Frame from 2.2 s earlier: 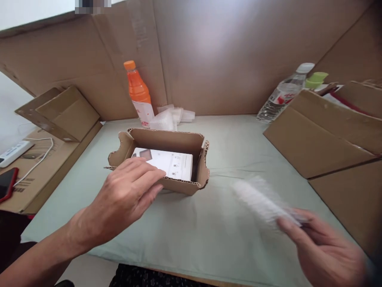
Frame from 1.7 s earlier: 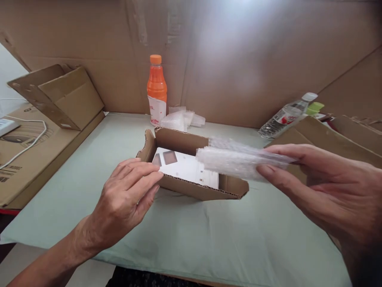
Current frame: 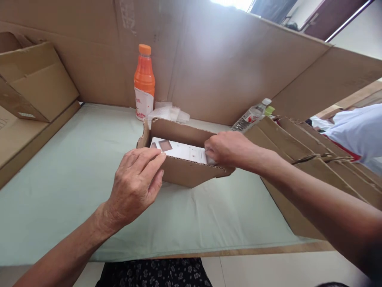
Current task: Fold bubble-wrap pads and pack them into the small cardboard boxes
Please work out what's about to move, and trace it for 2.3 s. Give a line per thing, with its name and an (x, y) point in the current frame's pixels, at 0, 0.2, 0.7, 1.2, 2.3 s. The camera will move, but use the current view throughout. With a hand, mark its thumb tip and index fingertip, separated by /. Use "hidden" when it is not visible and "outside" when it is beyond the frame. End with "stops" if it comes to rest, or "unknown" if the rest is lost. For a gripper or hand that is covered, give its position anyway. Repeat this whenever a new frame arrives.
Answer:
small cardboard box with white carton: (182, 154) (186, 154) (186, 155) (186, 153) (200, 163)
folded bubble-wrap pad: (211, 157) (216, 161) (211, 163) (213, 171) (213, 171)
left hand: (158, 169)/(168, 158) (158, 169)/(168, 158) (160, 168)/(172, 157) (149, 171)/(148, 146) (182, 172)/(173, 166)
right hand: (218, 154)/(221, 161) (219, 157)/(218, 164) (217, 159)/(222, 167) (239, 162)/(237, 164) (227, 212)/(226, 197)

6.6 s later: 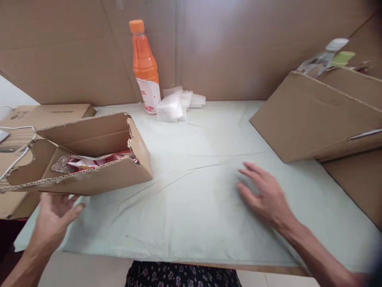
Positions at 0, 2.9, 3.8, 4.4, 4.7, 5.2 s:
small cardboard box with red snack packets: (84, 159) (150, 127) stops
long bubble-wrap strip: (171, 108) (171, 108) (180, 107) (199, 95) (229, 110) (227, 126)
left hand: (88, 201)/(69, 179) (201, 179)/(206, 173) (201, 177)/(206, 173) (200, 177)/(206, 174) (201, 176)/(206, 174) (201, 181)/(206, 175)

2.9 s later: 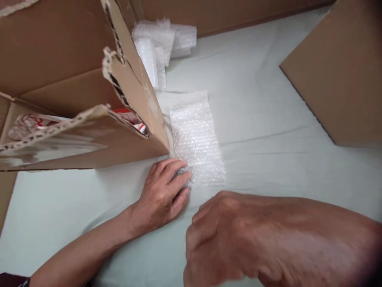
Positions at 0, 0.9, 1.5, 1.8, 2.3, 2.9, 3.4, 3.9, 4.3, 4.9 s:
bubble-wrap sheet: (197, 142) (198, 144) (196, 144) (196, 144) (205, 149) (196, 144) (194, 146) (192, 196) (192, 205) (191, 191)
long bubble-wrap strip: (150, 62) (159, 61) (176, 22) (238, 43) (231, 83) (217, 83) (215, 84) (223, 101) (220, 106) (220, 106)
left hand: (184, 186)/(192, 176) (184, 181)/(192, 176) (183, 182)/(191, 176) (183, 182)/(192, 178) (186, 184)/(193, 177) (181, 183)/(191, 179) (183, 185)/(189, 178) (176, 228)/(185, 231) (171, 246)/(180, 248) (170, 213)/(175, 198)

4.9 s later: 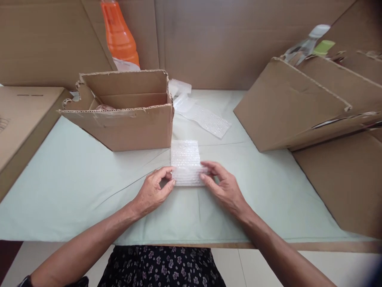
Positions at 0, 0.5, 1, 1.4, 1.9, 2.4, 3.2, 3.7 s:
bubble-wrap sheet: (187, 165) (184, 163) (183, 169) (182, 173) (182, 180) (180, 179) (180, 180) hidden
left hand: (172, 180)/(176, 171) (175, 182)/(177, 167) (174, 178)/(177, 167) (172, 181)/(179, 173) (173, 183)/(180, 174) (170, 180)/(175, 164) (135, 150)/(132, 124) (109, 132)/(116, 129)
right hand: (203, 176)/(200, 166) (193, 181)/(186, 179) (191, 188)/(186, 183) (194, 185)/(187, 177) (192, 184)/(185, 180) (189, 182)/(187, 177) (186, 182)/(185, 182) unknown

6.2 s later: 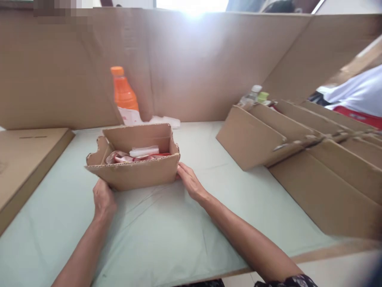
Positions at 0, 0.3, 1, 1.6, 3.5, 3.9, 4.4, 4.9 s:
small cardboard box with red snack packets: (137, 158) (189, 175) (310, 229) (333, 208) (313, 199) stops
right hand: (176, 164)/(168, 164) (233, 190)/(222, 193) outside/(328, 272) (311, 267)/(313, 252) unknown

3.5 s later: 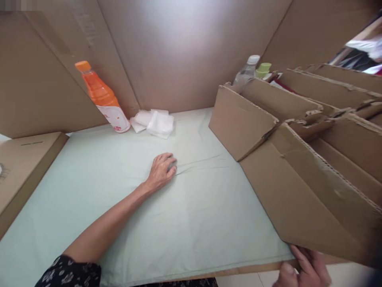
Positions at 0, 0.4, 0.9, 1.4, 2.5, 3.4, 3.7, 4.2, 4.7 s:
left hand: (171, 166)/(174, 160) (176, 173)/(180, 167) (209, 188)/(212, 180) (210, 189)/(210, 180) (209, 190)/(211, 183) (209, 190)/(210, 183) (208, 193)/(210, 185) (201, 234)/(207, 219) (134, 191)/(140, 184)

